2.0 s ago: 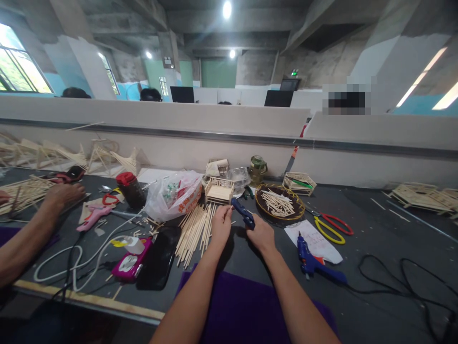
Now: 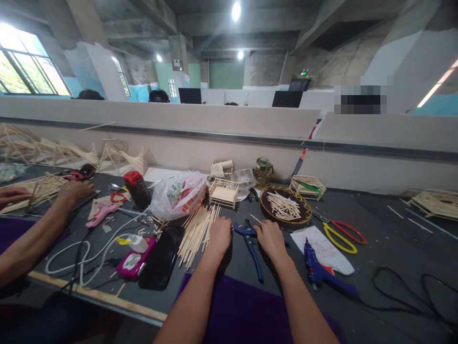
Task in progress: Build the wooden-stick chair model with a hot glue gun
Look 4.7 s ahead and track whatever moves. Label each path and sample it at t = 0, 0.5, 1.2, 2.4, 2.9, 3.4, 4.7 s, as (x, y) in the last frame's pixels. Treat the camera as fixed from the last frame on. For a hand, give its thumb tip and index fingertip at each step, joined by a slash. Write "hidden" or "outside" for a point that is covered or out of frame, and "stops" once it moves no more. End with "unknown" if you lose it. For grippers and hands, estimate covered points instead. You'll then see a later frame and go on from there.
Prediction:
short wooden stick: (255, 218) (255, 218) (259, 219) (244, 219) (238, 223) (241, 222) (245, 218)
wooden stick pieces: hidden hidden (230, 222) (236, 230) (234, 222) (237, 222) (241, 220)
left hand: (227, 227)/(230, 230) (224, 227)/(228, 227) (232, 208)/(231, 207) (240, 212)/(231, 205) (226, 205)/(228, 207) (215, 225)/(212, 225) (242, 218)/(239, 216)
right hand: (256, 226)/(260, 230) (256, 227)/(260, 229) (264, 224)/(264, 227) (248, 223)/(245, 221) (237, 233)/(236, 237) (238, 233)/(237, 234) (239, 228)/(241, 233)

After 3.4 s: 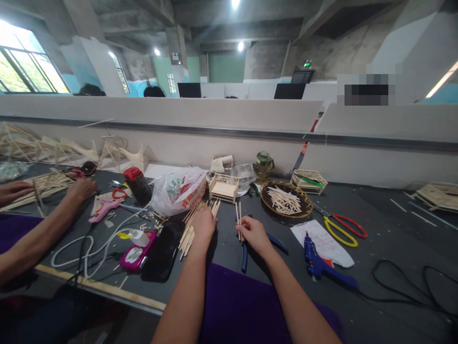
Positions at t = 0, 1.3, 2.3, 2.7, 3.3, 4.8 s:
short wooden stick: (240, 216) (245, 212) (238, 218) (242, 215) (248, 207) (260, 203)
wooden stick pieces: (237, 217) (241, 215) (235, 220) (231, 219) (230, 211) (231, 203)
left hand: (216, 219)/(212, 219) (241, 213)/(239, 211) (243, 215)/(240, 211) (236, 210)/(233, 208) (236, 209)/(234, 206) (236, 210)/(236, 208)
right hand: (237, 227)/(237, 228) (238, 223)/(241, 227) (236, 232)/(236, 235) (238, 224)/(237, 224) (244, 220)/(243, 215) (254, 212)/(254, 210)

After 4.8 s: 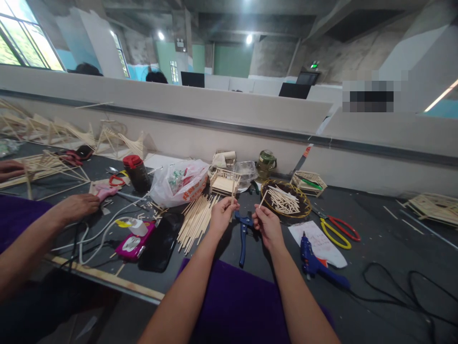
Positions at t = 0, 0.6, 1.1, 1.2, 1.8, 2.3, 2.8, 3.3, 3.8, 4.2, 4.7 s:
blue-handled cutter: (245, 230) (245, 230) (245, 230) (245, 230) (250, 228) (266, 219) (258, 214) (256, 212) (255, 213) (253, 214) (252, 216)
short wooden stick: (262, 201) (254, 203) (257, 212) (258, 212) stops
wooden stick pieces: (233, 199) (219, 202) (226, 205) (226, 205) (226, 200) (228, 193) (238, 202) (242, 205) (242, 208) stops
left hand: (237, 206)/(238, 204) (224, 198)/(221, 197) (231, 202)/(229, 199) (232, 202)/(230, 200) (232, 202)/(231, 200) (231, 203)/(233, 200) (236, 208)/(242, 205) (235, 212)/(244, 211) (234, 216)/(244, 216) stops
right hand: (255, 209)/(254, 207) (263, 214)/(261, 215) (269, 222)/(268, 224) (269, 221)/(268, 223) (236, 236)/(253, 224) (252, 226)/(251, 213) (250, 226)/(248, 207) (250, 226)/(248, 208) (249, 224)/(248, 212) (247, 223)/(251, 221) (246, 223)/(252, 225)

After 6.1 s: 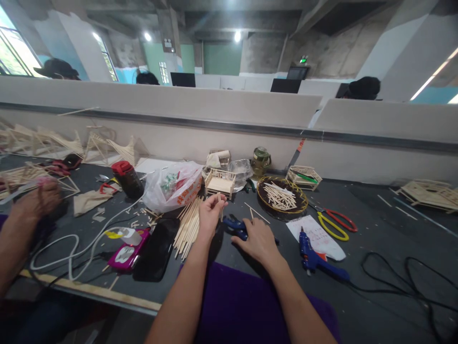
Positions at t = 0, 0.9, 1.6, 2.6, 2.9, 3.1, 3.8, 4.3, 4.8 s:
blue-handled cutter: (237, 228) (239, 249) stops
short wooden stick: (258, 213) (258, 213) (254, 211) (281, 208) (251, 205) (245, 208) hidden hidden (249, 222)
wooden stick pieces: (217, 200) (229, 209) (228, 211) (231, 212) (235, 213) (238, 213) (248, 213) (247, 217) (246, 220)
left hand: (225, 200)/(225, 199) (236, 208)/(235, 205) (233, 205)/(230, 202) (237, 208)/(234, 205) (240, 209)/(238, 205) (245, 212)/(243, 205) (253, 221)/(254, 218) (255, 221)/(254, 223) (247, 214)/(248, 211)
right hand: (234, 237)/(244, 226) (258, 217)/(256, 220) (263, 219)/(262, 219) (278, 206)/(280, 211) (252, 215)/(253, 218) (245, 220)/(244, 224) (251, 215)/(247, 210) stops

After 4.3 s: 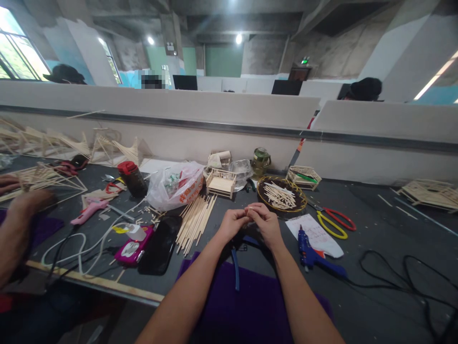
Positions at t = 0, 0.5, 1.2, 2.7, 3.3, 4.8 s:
short wooden stick: hidden (247, 218) hidden (251, 216) (252, 217) (255, 211)
left hand: (254, 218)/(254, 221) (246, 212)/(247, 209) (247, 209)/(249, 210) (251, 224)/(253, 223) (233, 211)/(234, 210) (240, 212)/(237, 208)

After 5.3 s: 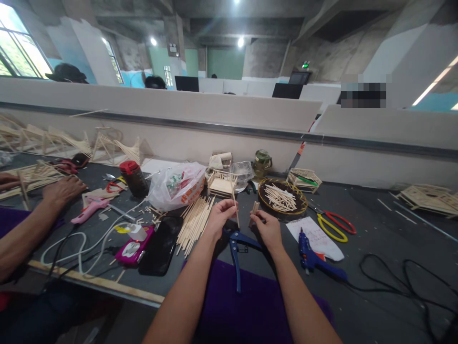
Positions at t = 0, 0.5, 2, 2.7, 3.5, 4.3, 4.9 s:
wooden stick pieces: (253, 212) (250, 214) (251, 216) (243, 213) (249, 213) hidden hidden
long wooden stick: (235, 205) (236, 206) (237, 207) (257, 211) (249, 200) (245, 203) (246, 204)
left hand: (239, 207)/(238, 205) (240, 207)/(238, 205) (241, 208)/(239, 206) (240, 209)/(244, 207) (246, 211)/(247, 203) (248, 213)/(249, 209) (250, 213)/(250, 208)
right hand: (252, 215)/(249, 215) (249, 218)/(248, 221) (255, 223)/(256, 226) (255, 214)/(255, 212) (248, 216)/(245, 218) (246, 223)/(240, 222) (245, 225)/(242, 226)

